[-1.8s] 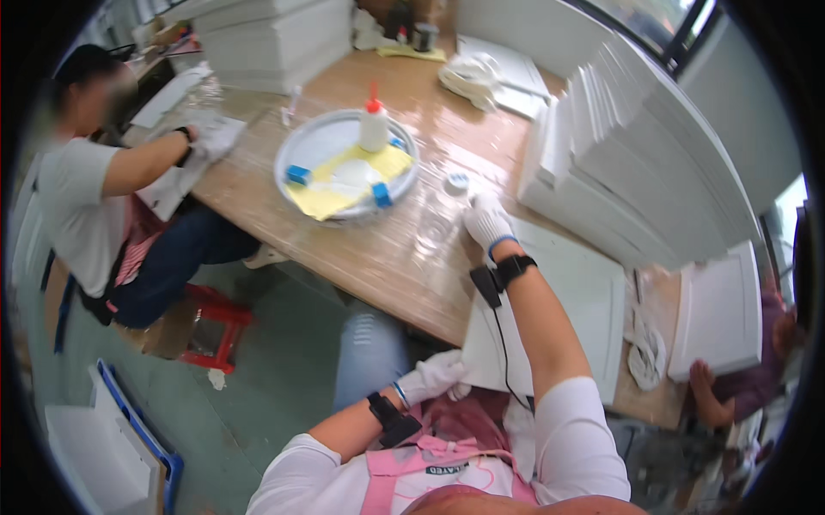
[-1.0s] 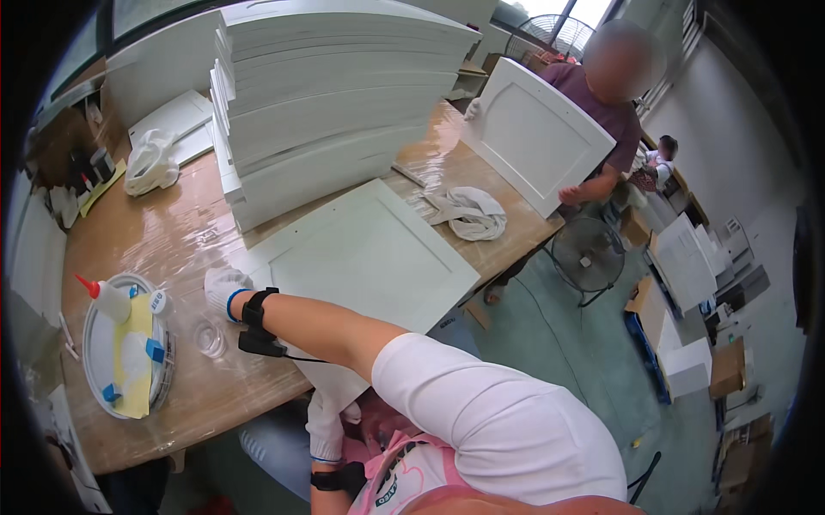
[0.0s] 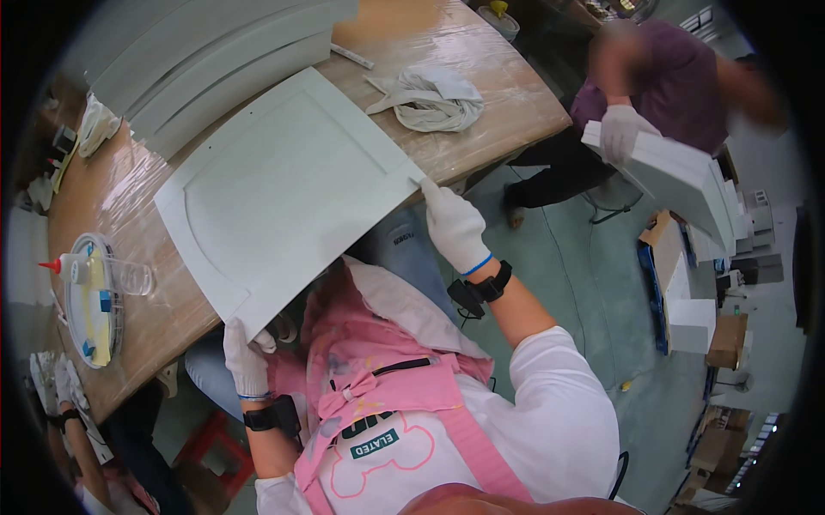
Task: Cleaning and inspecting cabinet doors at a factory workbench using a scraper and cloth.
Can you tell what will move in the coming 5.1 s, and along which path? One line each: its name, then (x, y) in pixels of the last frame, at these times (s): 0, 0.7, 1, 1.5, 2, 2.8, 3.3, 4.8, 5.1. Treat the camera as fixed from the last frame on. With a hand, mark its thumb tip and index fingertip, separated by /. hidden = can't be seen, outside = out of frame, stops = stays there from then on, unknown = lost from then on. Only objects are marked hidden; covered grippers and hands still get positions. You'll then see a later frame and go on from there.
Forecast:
white cabinet door: (284, 193) (283, 193) (282, 193) (284, 194) (278, 210) (269, 220) (280, 238) (275, 234) (274, 234)
thin metal scraper blade: (416, 183) (417, 174) (413, 182) (418, 161) (431, 150) (201, 215) (207, 195) (195, 240) (190, 238)
left hand: (227, 317)/(251, 320) (228, 319)/(250, 323) (227, 320)/(249, 323) (229, 318)/(250, 317) (241, 334)/(263, 326) (258, 313)/(265, 297) (269, 333)/(276, 318) (256, 315)/(267, 304) (256, 316)/(267, 305)
right hand: (429, 204)/(426, 186) (430, 195)/(427, 174) (427, 198)/(424, 179) (430, 177)/(424, 159) (443, 160)/(439, 148) (212, 213)/(226, 218) (214, 207)/(208, 193) (211, 247)/(197, 230) (207, 247)/(193, 229)

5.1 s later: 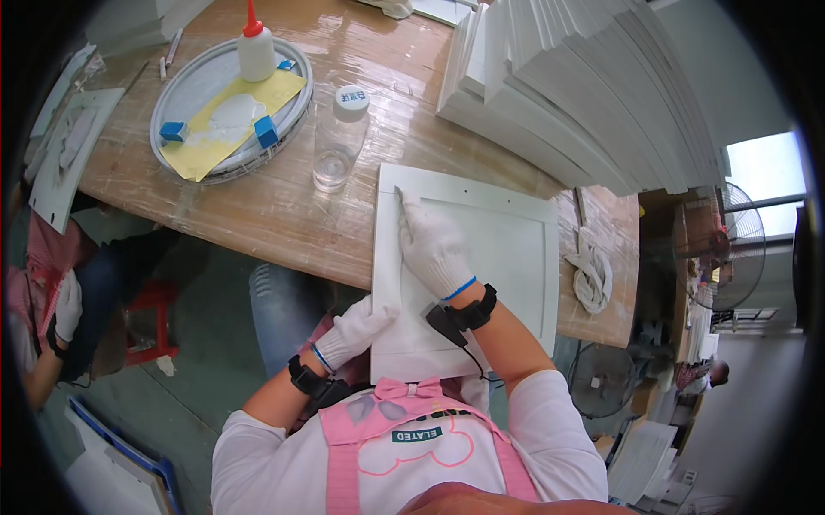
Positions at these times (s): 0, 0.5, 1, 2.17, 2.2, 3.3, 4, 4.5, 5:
thin metal scraper blade: (400, 194) (389, 178) (391, 176) (530, 193) (546, 194) (571, 208) (502, 195) (431, 187) (378, 183)
left hand: (393, 308)/(395, 303) (395, 309)/(395, 307) (395, 308)/(394, 308) (379, 319)/(384, 308) (380, 320)/(385, 308) (376, 314)/(378, 302) (391, 321)/(394, 309) (406, 320)/(410, 311) (410, 318)/(415, 309)
right hand: (407, 219)/(409, 191) (400, 201)/(404, 176) (401, 203)/(403, 176) (486, 203)/(495, 189) (498, 205)/(508, 192) (551, 210)/(552, 208) (466, 213)/(472, 194) (429, 208)/(437, 182) (397, 198)/(401, 179)

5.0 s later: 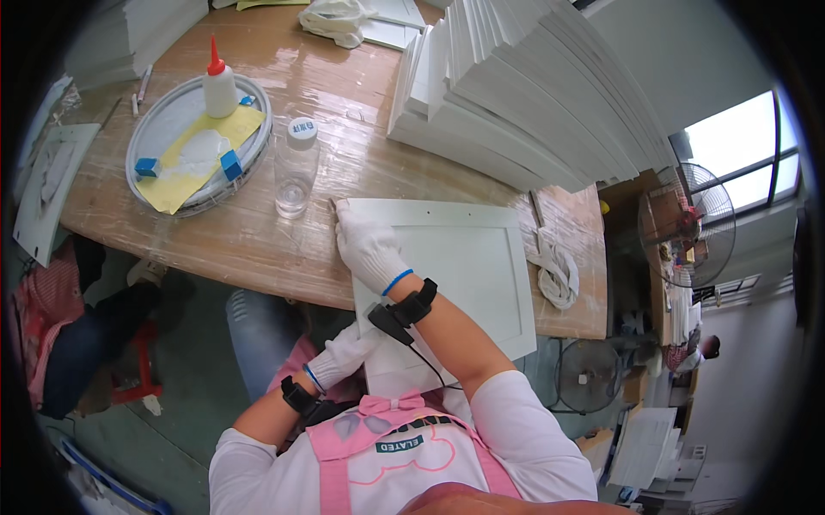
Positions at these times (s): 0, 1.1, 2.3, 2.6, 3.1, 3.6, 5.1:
white cabinet door: (442, 291) (420, 286) (428, 291) (433, 298) (429, 279) (433, 278) (434, 263)
thin metal scraper blade: (335, 206) (518, 214) (395, 162) stops
crumpled white cloth: (557, 272) (557, 272) (539, 254) (451, 218) (463, 297) (422, 342) (557, 275)
small blue block: (231, 165) (231, 165) (231, 165) (231, 165) (231, 165) (231, 165) (245, 188)
left hand: (380, 333)/(384, 324) (365, 333)/(371, 324) (368, 364)/(369, 349) (378, 377)/(387, 362) (364, 366)/(376, 353) (326, 342)/(366, 342) (229, 197)/(225, 185)
right hand: (356, 220)/(359, 202) (507, 220)/(509, 214) (554, 241)/(554, 228) (415, 219)/(433, 189) (464, 283)/(457, 265) (449, 371)/(436, 348) (548, 296)/(549, 277)

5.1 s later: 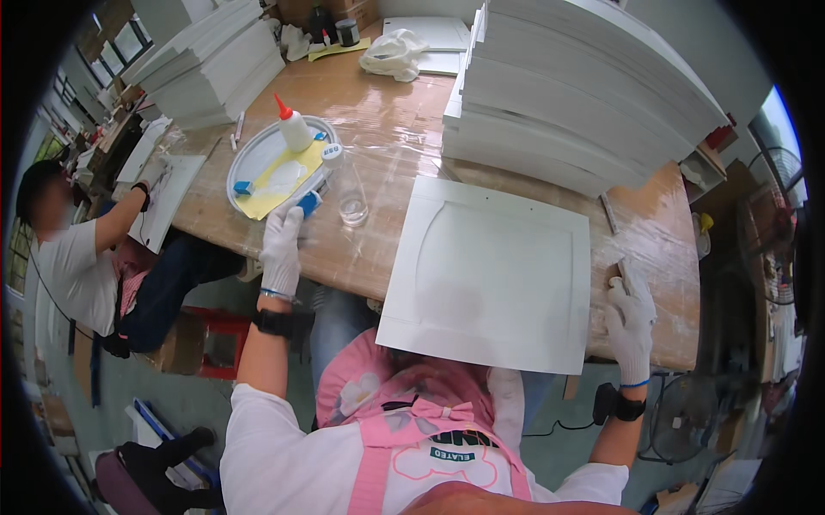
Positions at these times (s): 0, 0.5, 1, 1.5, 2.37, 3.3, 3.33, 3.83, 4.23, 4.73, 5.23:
white cabinet door: (490, 273) (490, 273) (474, 277) (455, 294) stops
crumpled white cloth: (628, 286) (631, 303) stops
small blue block: (308, 203) (447, 298) (616, 270) (605, 262) (580, 247) stops
left hand: (295, 210)/(296, 202) (421, 291)/(448, 296) (368, 297)/(361, 293) (359, 319)/(363, 326) (352, 323)/(354, 329) stops
right hand: (606, 306)/(608, 284) (445, 322)/(442, 282) (614, 276)/(612, 261) (608, 266)/(603, 256) (579, 256)/(584, 237) stops

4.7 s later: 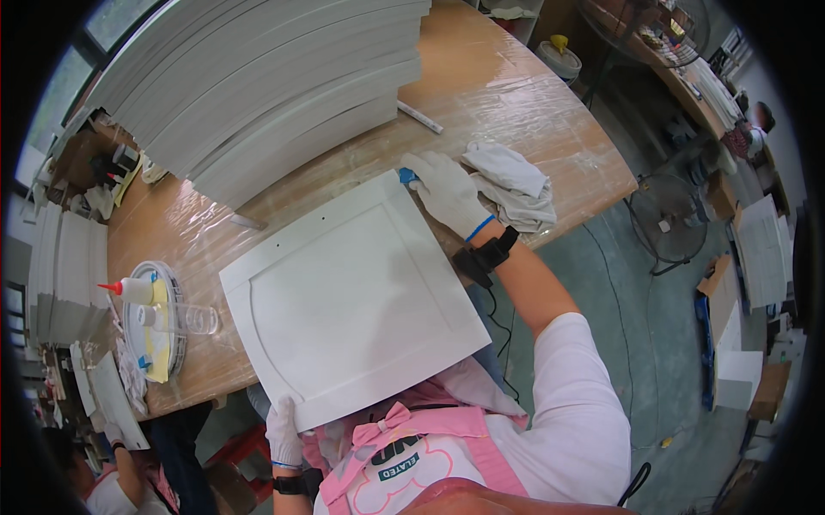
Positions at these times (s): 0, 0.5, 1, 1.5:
small blue block: (407, 176) (409, 178) (470, 219) (485, 306)
right hand: (416, 185)/(405, 162) (417, 187)/(407, 164) (476, 227)/(478, 196) (493, 315)/(489, 289)

